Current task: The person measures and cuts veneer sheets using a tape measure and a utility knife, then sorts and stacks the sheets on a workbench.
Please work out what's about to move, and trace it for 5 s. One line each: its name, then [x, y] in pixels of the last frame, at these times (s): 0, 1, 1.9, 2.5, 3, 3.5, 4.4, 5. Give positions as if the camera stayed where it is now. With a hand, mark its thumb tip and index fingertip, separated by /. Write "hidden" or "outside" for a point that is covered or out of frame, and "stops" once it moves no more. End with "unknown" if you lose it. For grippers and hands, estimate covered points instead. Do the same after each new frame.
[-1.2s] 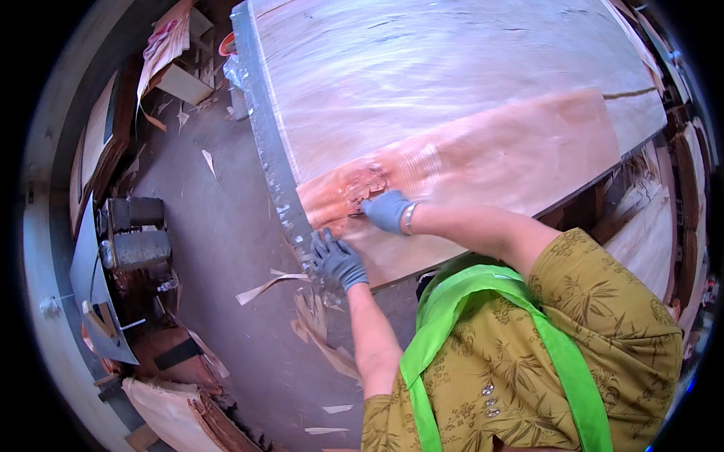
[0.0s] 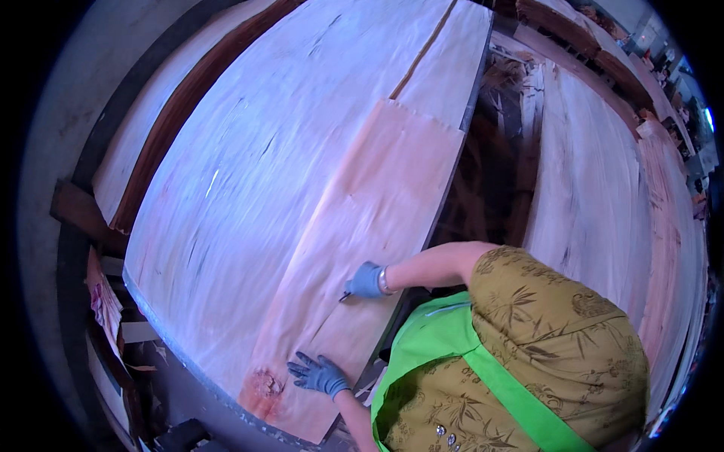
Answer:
pink veneer strip: [330, 232] [330, 232] [330, 232] [330, 232] [339, 230] [241, 204] [227, 246] [227, 246]
utility knife: [345, 296] [433, 191] [470, 114] [389, 259] [394, 257] [394, 248] [380, 292] [333, 313]
right hand: [357, 292]/[355, 289] [445, 184]/[442, 183] [476, 117]/[470, 115] [398, 258]/[398, 254] [404, 257]/[404, 251] [399, 252]/[397, 246] [382, 299]/[384, 293] [332, 320]/[336, 318]

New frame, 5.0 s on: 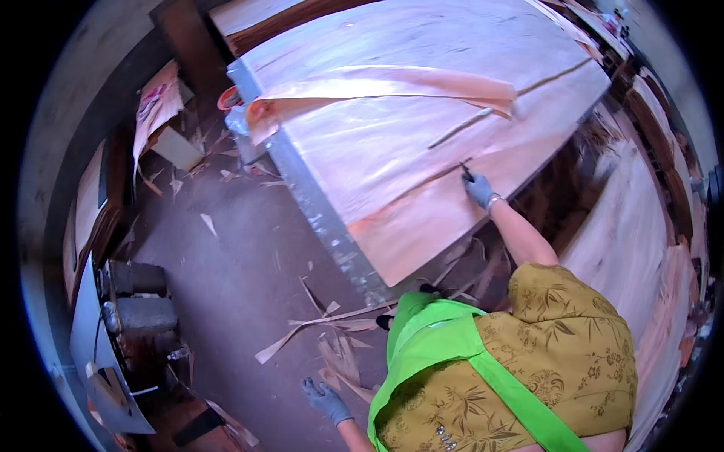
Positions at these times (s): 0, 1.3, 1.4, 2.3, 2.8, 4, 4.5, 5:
utility knife: [466, 171] [245, 177] [240, 173] [255, 108] [251, 106] [150, 156] [163, 152] [217, 99]
white tape strip: hidden hidden hidden hidden hidden [172, 130] [171, 131] [223, 109]
left hand: [322, 384]/[309, 378] [194, 239]/[194, 234] [191, 231]/[192, 225] [180, 155]/[183, 153] [196, 123]/[202, 120] [205, 102]/[214, 99] [178, 112]/[180, 116] [229, 107]/[232, 106]
right hand: [462, 176]/[463, 178] [242, 175]/[242, 180] [238, 171]/[238, 176] [251, 111]/[259, 110] [246, 107]/[250, 111] [150, 152]/[151, 156] [161, 148]/[164, 154] [216, 97]/[222, 100]

